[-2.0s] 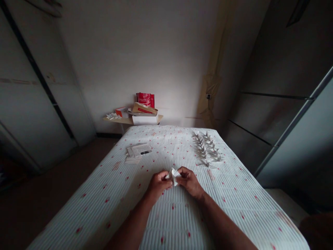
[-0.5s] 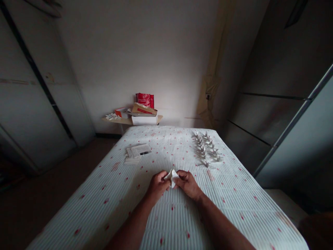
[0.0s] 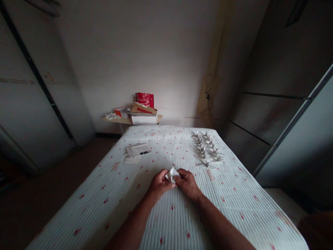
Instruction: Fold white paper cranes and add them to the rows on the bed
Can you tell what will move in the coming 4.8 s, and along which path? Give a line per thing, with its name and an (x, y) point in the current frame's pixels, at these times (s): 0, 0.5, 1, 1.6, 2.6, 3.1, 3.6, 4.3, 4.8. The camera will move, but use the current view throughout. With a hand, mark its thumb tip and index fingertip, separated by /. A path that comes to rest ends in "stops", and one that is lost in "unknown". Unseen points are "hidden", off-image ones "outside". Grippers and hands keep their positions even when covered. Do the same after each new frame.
left hand: (175, 184)/(173, 176) (172, 181)/(171, 179) (171, 179)/(171, 179) (171, 180)/(171, 180) (170, 180)/(171, 176) (170, 180)/(170, 176) (171, 184)/(170, 181) (173, 186)/(172, 170) (173, 179)/(169, 186)
right hand: (173, 176)/(175, 180) (173, 177)/(173, 182) (173, 177)/(172, 180) (174, 177)/(172, 180) (178, 171)/(178, 174) (173, 176)/(175, 181) (173, 178)/(174, 180) (173, 178)/(176, 179) (178, 172)/(178, 175)

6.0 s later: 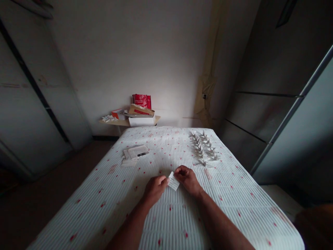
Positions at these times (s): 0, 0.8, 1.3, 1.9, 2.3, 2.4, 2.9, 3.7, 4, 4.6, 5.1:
left hand: (169, 179)/(165, 188) (165, 191)/(169, 189) (165, 190)/(168, 191) (165, 192)/(169, 193) (165, 197)/(171, 194) stops
right hand: (175, 174)/(176, 176) (177, 181)/(175, 181) (179, 182)/(175, 182) (179, 184)/(175, 185) (177, 187)/(175, 187) (176, 189)/(175, 187) (178, 179)/(175, 178) (178, 173)/(175, 172) (176, 180)/(173, 180) (181, 183)/(175, 175) (182, 185)/(175, 175)

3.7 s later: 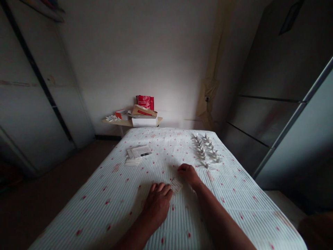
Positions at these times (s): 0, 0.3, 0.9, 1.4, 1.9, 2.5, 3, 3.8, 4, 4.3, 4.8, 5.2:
left hand: (169, 197)/(174, 194) (169, 197)/(174, 194) (169, 197)/(174, 194) (169, 196)/(173, 196) (172, 186)/(173, 191) (170, 188)/(172, 180) (171, 192)/(172, 185) (171, 192)/(172, 185) (170, 192)/(172, 185) (170, 192)/(172, 181) (168, 190)/(172, 178) (168, 191)/(173, 184)
right hand: (180, 174)/(177, 173) (178, 181)/(175, 181) (183, 184)/(177, 176) (184, 186)/(177, 176) (182, 188)/(179, 180) (181, 184)/(177, 181) (182, 182)/(179, 178) (182, 190)/(178, 179) (187, 189)/(180, 178) (180, 190)/(178, 179) (186, 189)/(178, 179) (187, 190)/(179, 177)

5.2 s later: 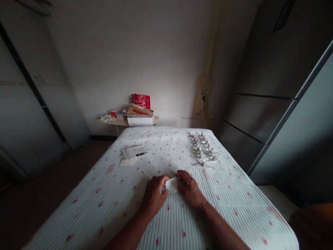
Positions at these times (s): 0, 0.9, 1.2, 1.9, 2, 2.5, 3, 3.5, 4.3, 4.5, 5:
right hand: (183, 189)/(175, 177) (180, 186)/(173, 184) (178, 185)/(177, 187) (181, 193)/(173, 184) (180, 193)/(173, 184) (183, 190)/(173, 181) (178, 191)/(174, 184) (177, 190)/(176, 192) stops

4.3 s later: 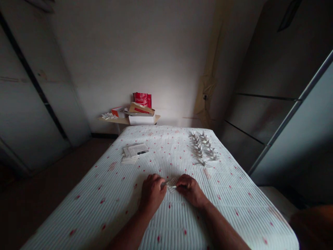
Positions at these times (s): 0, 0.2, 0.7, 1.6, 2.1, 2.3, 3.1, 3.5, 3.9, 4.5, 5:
partly folded white origami paper: (172, 185) (172, 185) (173, 184) (172, 184) (174, 179) (173, 179) (174, 178) (170, 176) (171, 183) (171, 186) (171, 186)
left hand: (164, 187)/(166, 183) (165, 187)/(169, 182) (166, 190)/(172, 180) (168, 178)/(173, 171) (169, 176)/(171, 171) (167, 174)/(170, 171) (171, 176)/(173, 180) (169, 176)/(169, 178) (170, 183)/(171, 184) (163, 190)/(169, 188) (167, 191)/(169, 194)
right hand: (177, 188)/(176, 191) (178, 188)/(175, 190) (178, 190)/(175, 190) (178, 182)/(179, 183) (180, 178)/(182, 182) (179, 179)/(180, 183) (180, 178)/(180, 183) (183, 176)/(181, 177) (177, 188)/(174, 187) (177, 192)/(173, 189) (177, 187)/(174, 188)

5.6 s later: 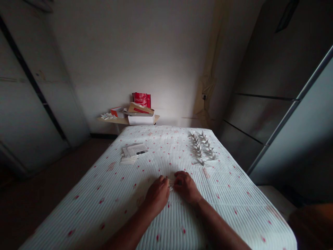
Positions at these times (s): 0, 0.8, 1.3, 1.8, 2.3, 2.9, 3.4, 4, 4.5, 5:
left hand: (166, 187)/(169, 186) (165, 187)/(168, 188) (163, 187)/(166, 188) (161, 188)/(171, 176) (161, 188)/(171, 186) (164, 184)/(171, 186) (169, 189)/(169, 197) (168, 191)/(170, 196) (167, 190)/(170, 195) (167, 190)/(169, 193)
right hand: (177, 185)/(174, 186) (177, 186)/(175, 182) (180, 185)/(175, 182) (179, 186)/(173, 176) (174, 191)/(174, 191) (175, 185)/(172, 185) (178, 187)/(173, 189) stops

